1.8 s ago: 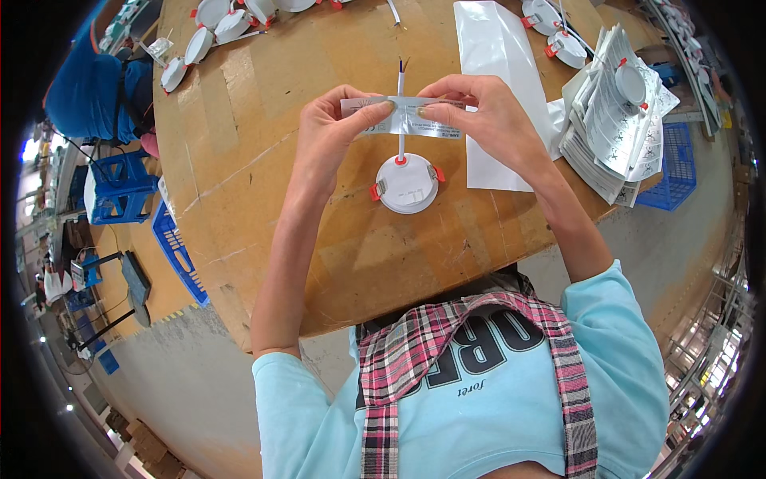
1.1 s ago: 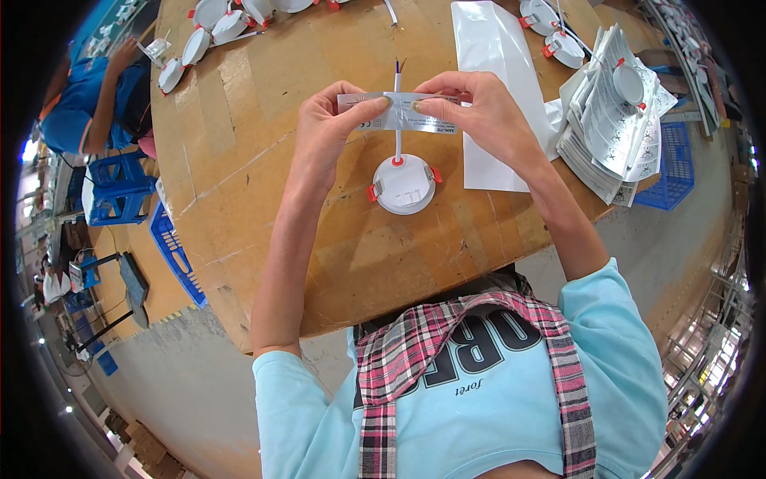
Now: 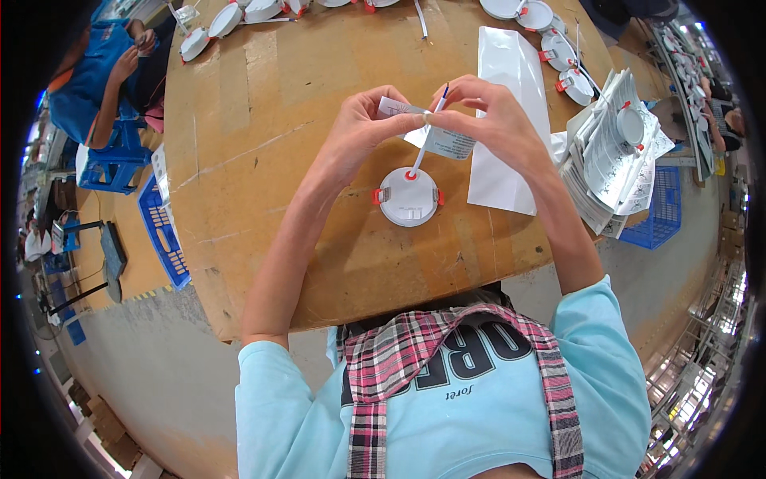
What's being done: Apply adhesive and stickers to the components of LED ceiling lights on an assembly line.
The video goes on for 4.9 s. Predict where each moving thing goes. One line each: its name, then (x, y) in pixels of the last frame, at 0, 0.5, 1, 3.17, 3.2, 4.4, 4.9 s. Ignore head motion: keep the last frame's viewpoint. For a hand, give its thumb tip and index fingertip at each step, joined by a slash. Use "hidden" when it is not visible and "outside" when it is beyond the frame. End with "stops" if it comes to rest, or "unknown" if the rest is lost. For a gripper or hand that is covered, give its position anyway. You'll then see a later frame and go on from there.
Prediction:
silver printed label sticker: (427, 129) (431, 124) (436, 121) (425, 124) (425, 123) (416, 113) (412, 108)
round white LED light with red clips and cable: (408, 196) (408, 193) (412, 186) (411, 186) (410, 184) (405, 179) (403, 174)
left hand: (419, 119)/(409, 120) (353, 91)/(339, 80) (424, 185)/(416, 158) (431, 116)/(438, 117) (427, 115)/(435, 115) (395, 105)/(403, 102) (395, 104)/(406, 94)
right hand: (437, 116)/(442, 113) (443, 117)/(450, 118) (439, 123)/(443, 102) (449, 138)/(451, 127) (449, 136)/(452, 124) (442, 117)/(436, 105) (440, 112)/(433, 102)

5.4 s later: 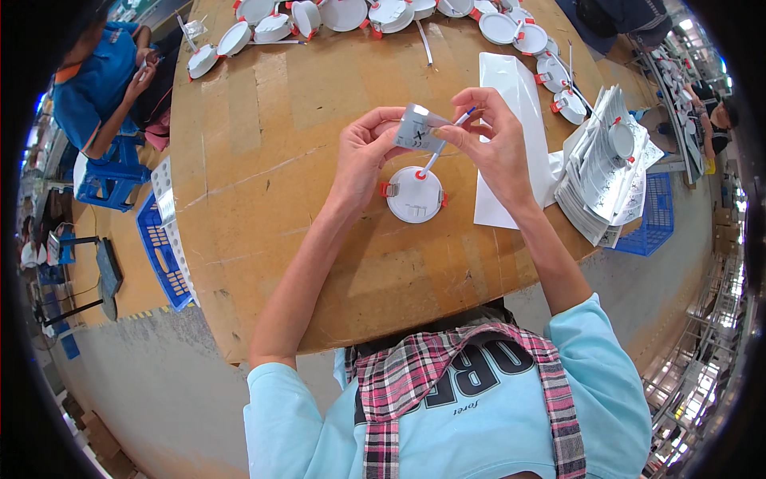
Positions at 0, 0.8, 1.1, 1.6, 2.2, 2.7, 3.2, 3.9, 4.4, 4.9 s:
silver printed label sticker: (421, 129) (420, 124) (418, 124) (420, 120) (421, 122) (435, 141) (425, 134) (434, 131) stops
right hand: (437, 127)/(451, 117) (436, 134)/(448, 138) (436, 136)/(447, 138) (447, 118)/(462, 93) (434, 117)/(439, 109) (471, 168)/(469, 162) (447, 141)/(435, 120) (441, 123)/(442, 109) stops

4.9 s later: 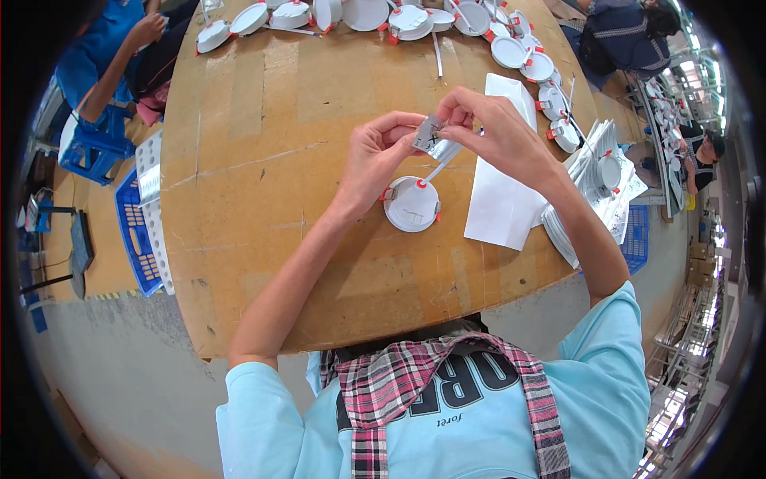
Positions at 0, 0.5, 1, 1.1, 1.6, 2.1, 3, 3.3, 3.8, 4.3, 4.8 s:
silver printed label sticker: (436, 139) (431, 134) (427, 131) (428, 131) (415, 129) (411, 142) (408, 148) (395, 151) (404, 163) (424, 177) (407, 162)
round white LED light with red clips and cable: (410, 204) (412, 200) (411, 195) (412, 195) (404, 189) (401, 199) (422, 200) (414, 200) (411, 208) (410, 198) (410, 198)
left hand: (424, 135)/(431, 124) (415, 132)/(421, 119) (411, 126)/(417, 115) (415, 127)/(422, 116) (401, 121)/(407, 113) (415, 137)/(427, 130) (379, 82)/(390, 81) (421, 119)/(405, 116) (413, 119)/(406, 110) (389, 106)/(388, 88) (401, 162)/(391, 161)
right hand: (446, 131)/(450, 120) (443, 130)/(444, 112) (443, 131)/(435, 104) (442, 130)/(434, 102) (452, 153)/(434, 128) (450, 140)/(430, 107) (428, 142)/(422, 109) (413, 142)/(415, 99) (418, 173)/(428, 164) (438, 175)/(439, 169) (436, 161)/(435, 147)

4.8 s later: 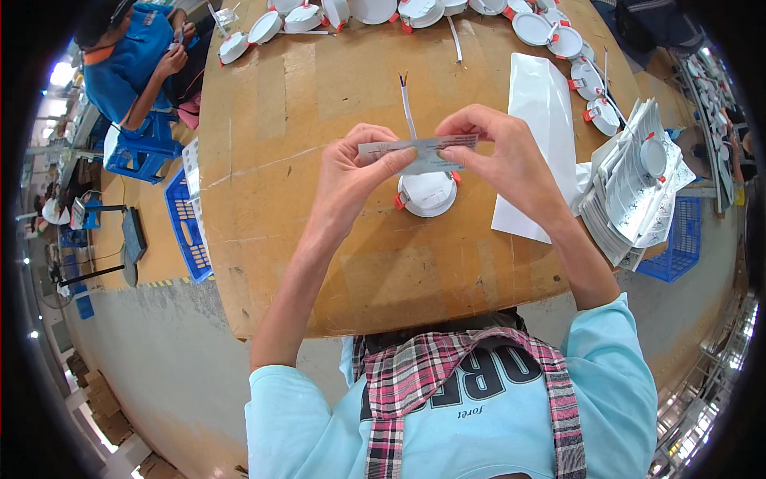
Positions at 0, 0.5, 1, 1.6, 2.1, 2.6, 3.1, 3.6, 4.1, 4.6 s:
silver printed label sticker: (419, 153) (411, 122) (409, 121) (408, 120) (406, 121) (417, 123) (428, 122) (431, 117) (451, 124) (442, 158)
round white LED light with red clips and cable: (427, 189) (427, 189) (427, 189) (427, 189) (427, 189) (424, 189) (429, 195) (431, 192) (445, 190) (447, 196)
left hand: (410, 154)/(403, 153) (401, 122)/(395, 117) (397, 119)/(388, 114) (391, 117)/(385, 118) (391, 114)/(389, 117) (402, 116)/(401, 118) (422, 115)/(422, 114) (442, 176)/(426, 150) (433, 168)/(437, 151) (453, 92)/(496, 125)
right hand: (450, 150)/(449, 135) (442, 111)/(435, 103) (439, 111)/(430, 105) unknown

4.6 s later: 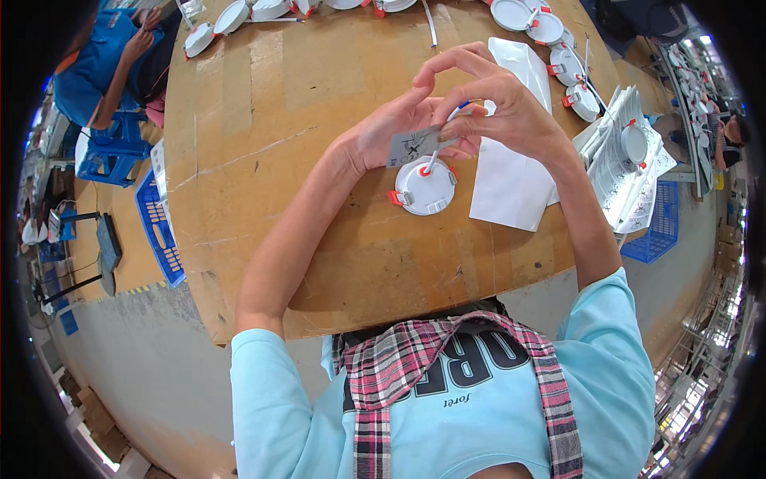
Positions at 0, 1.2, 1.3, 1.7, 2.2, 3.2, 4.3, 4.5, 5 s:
silver printed label sticker: (419, 146) (423, 94) (422, 93) (421, 91) (416, 84) (397, 75) (433, 107) (419, 88) (425, 93)
round white LED light with red clips and cable: (425, 186) (425, 165) (425, 165) (424, 163) (417, 153) (407, 143) (416, 168) (418, 166) (416, 160)
left hand: (430, 76)/(475, 110) (402, 92)/(409, 86) (403, 93)/(408, 86) (398, 92)/(405, 86) (394, 84)/(400, 81) (380, 81)/(387, 74) (403, 85)/(408, 82) stops
right hand: (445, 134)/(443, 125) (441, 94)/(447, 90) (441, 94)/(447, 88) (441, 91)/(446, 87) (435, 82)/(439, 81) (425, 75)/(427, 71) (474, 144)/(479, 138) (455, 134)/(442, 118) (444, 89)/(427, 72)

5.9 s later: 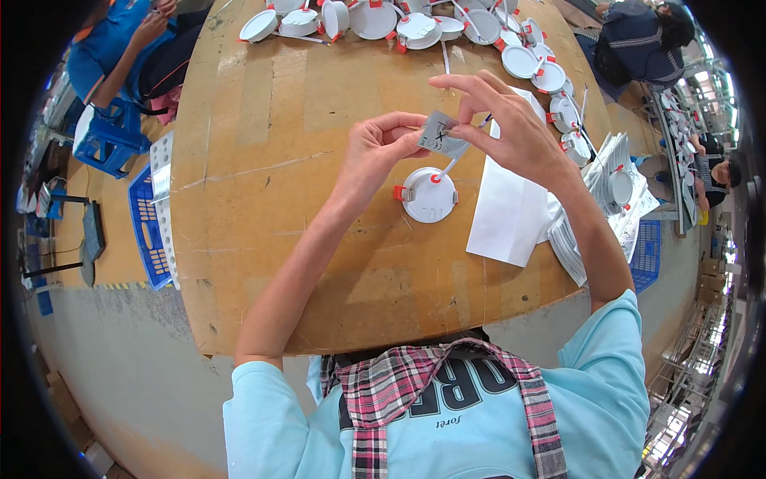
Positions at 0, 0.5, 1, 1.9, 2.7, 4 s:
silver printed label sticker: (442, 135) (430, 149) (431, 157) (419, 159) (411, 162) (417, 174)
round white LED light with red clips and cable: (429, 195) (417, 205) (425, 207) (416, 215) (418, 214) (416, 223)
left hand: (423, 133)/(429, 125) (401, 131)/(419, 129) (436, 201)/(435, 184) (413, 198)/(414, 184) (424, 114)/(414, 111) (412, 166)/(400, 165)
right hand: (456, 133)/(437, 85) (455, 162)/(433, 123) (456, 154)/(438, 102) (445, 162)/(439, 143) (435, 179)/(443, 167) (443, 173)/(444, 169)

